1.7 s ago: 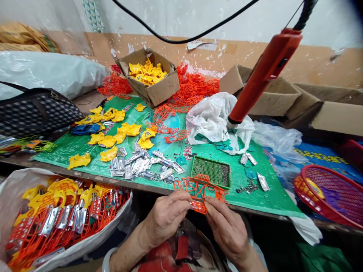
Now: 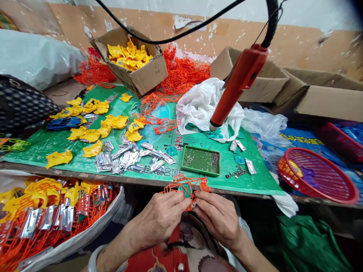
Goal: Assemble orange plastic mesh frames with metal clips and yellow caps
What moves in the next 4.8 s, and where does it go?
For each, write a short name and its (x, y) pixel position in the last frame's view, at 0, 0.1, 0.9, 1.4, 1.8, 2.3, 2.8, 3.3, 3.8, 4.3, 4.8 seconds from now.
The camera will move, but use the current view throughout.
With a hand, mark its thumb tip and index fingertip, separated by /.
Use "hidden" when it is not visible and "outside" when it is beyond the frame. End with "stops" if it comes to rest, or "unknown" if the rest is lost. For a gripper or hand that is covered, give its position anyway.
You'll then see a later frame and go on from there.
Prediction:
orange plastic mesh frame: (187, 190) (186, 189) (185, 195) (179, 196) (176, 204) (174, 188) (180, 180) (180, 195) (180, 195) (188, 202) (187, 194)
red electric screwdriver: (238, 86) (238, 86) (238, 86) (238, 86) (245, 71) (241, 99) (252, 122) (246, 126) (244, 127) (264, 120) (277, 149)
silver metal clip: hidden hidden hidden (177, 186) (174, 195) (172, 182) (179, 179) (180, 187) (180, 186) (189, 193) (187, 190)
left hand: (180, 209)/(192, 208) (179, 210)/(193, 207) (181, 212)/(187, 220) (179, 190)/(182, 186) (178, 199)/(183, 197) (179, 185)/(181, 180) (184, 181)/(185, 180) (186, 190)/(186, 189) (187, 187)/(188, 188) (194, 197)/(198, 196) (191, 198)/(196, 196)
right hand: (197, 207)/(194, 204) (197, 208)/(195, 204) (191, 206)/(189, 206) (205, 168)/(206, 162) (232, 95)/(256, 65) (214, 104)/(225, 97) (218, 131)/(228, 130) (219, 134)/(226, 133) (216, 136)/(223, 134) (226, 133)/(233, 132) (223, 167)/(240, 145)

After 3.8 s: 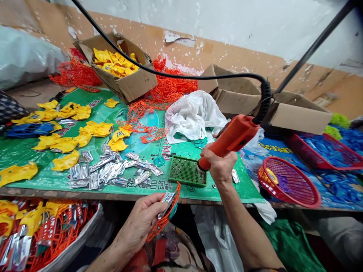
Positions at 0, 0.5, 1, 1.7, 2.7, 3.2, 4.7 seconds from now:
orange plastic mesh frame: (166, 212) (175, 219) (174, 210) (173, 213) (165, 213) (166, 198) (161, 201)
red electric screwdriver: (227, 142) (243, 138) (252, 181) (246, 180) (254, 147) (234, 145) (236, 143)
silver metal clip: (166, 202) (176, 209) (174, 207) (173, 209) (164, 198) (166, 191) (163, 194)
left hand: (173, 204)/(175, 203) (180, 214)/(185, 212) (178, 215)/(183, 212) (180, 215)/(181, 216) (170, 201)/(173, 197) (172, 192)/(172, 191) (169, 189)/(163, 196)
right hand: (203, 148)/(209, 146) (211, 147)/(218, 146) (207, 187)/(223, 165) (194, 191)/(209, 159) (212, 155)/(220, 151) (208, 151)/(213, 151) (208, 150)/(213, 150)

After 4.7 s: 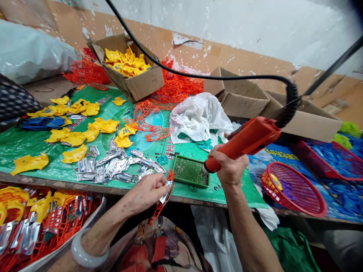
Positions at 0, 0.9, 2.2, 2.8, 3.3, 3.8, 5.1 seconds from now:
orange plastic mesh frame: (163, 198) (159, 204) hidden hidden (158, 192) (134, 203) (148, 185)
red electric screwdriver: (241, 144) (231, 149) (239, 163) (236, 122) (208, 124) stops
right hand: (212, 151)/(217, 151) (179, 174)/(192, 143) (173, 186)/(181, 166) (205, 145)/(227, 127) (160, 202)/(159, 184) (158, 172)/(160, 173) (154, 185)/(151, 185)

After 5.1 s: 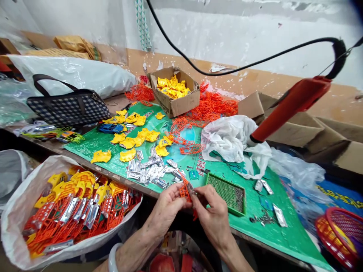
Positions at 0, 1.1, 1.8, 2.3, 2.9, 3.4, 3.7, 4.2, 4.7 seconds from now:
orange plastic mesh frame: (188, 194) (166, 198) (152, 198) (152, 195) (151, 195) (157, 184) (188, 191) (212, 190) (215, 197)
silver metal clip: hidden hidden hidden hidden hidden (170, 170) (192, 194) hidden hidden
left hand: (190, 202)/(194, 188) (163, 192)/(166, 187) (148, 190)/(154, 187) (149, 187)/(155, 185) (149, 189)/(154, 185) (158, 178)/(162, 174) (190, 187)/(196, 187) (212, 210)/(222, 210) (211, 216)/(224, 215)
right hand: (193, 195)/(190, 195) (192, 178)/(191, 175) (150, 161)/(153, 157) (147, 161)/(150, 157) (144, 161)/(146, 158) (169, 163)/(172, 162) (194, 194)/(196, 189) (216, 212)/(219, 212) (221, 216)/(224, 212)

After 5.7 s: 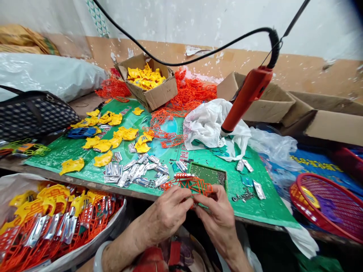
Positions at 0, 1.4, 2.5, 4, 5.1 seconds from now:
orange plastic mesh frame: (192, 187) (200, 190) (194, 203) (183, 207) (187, 207)
red electric screwdriver: (246, 100) (246, 100) (246, 100) (260, 144) (256, 154)
silver metal clip: (184, 176) (204, 175) hidden hidden hidden
silver metal clip: hidden hidden (191, 217) (187, 197) (190, 200)
left hand: (186, 206)/(196, 208) (184, 200)/(194, 205) (184, 220)/(189, 227) (189, 201)/(193, 195) (194, 205)/(197, 202)
right hand: (198, 203)/(193, 198) (205, 209)/(206, 205) (193, 221)/(195, 219) (227, 153)/(231, 145) (227, 159)/(234, 155)

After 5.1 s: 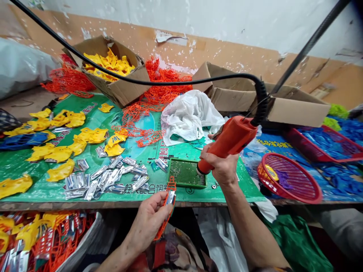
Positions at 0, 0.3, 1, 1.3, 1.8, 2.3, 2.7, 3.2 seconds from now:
red electric screwdriver: (226, 145) (227, 145) (257, 150) (250, 157) (242, 155) (243, 159) (264, 153) (233, 145)
silver metal clip: (169, 199) (170, 199) (167, 200) (167, 201) (168, 201) (167, 202) (169, 199) (165, 191)
left hand: (173, 205)/(177, 200) (174, 204)/(178, 200) (172, 206)/(176, 202) (172, 208)/(176, 202) (171, 206)/(175, 201) (172, 209)/(177, 201) (174, 205)/(176, 200) (171, 193)/(171, 188)
right hand: (201, 153)/(208, 148) (201, 154)/(207, 150) (212, 170)/(220, 139) (198, 181)/(209, 142) (189, 178)/(200, 151) (184, 184)/(190, 162) (201, 175)/(211, 147) (206, 154)/(212, 152)

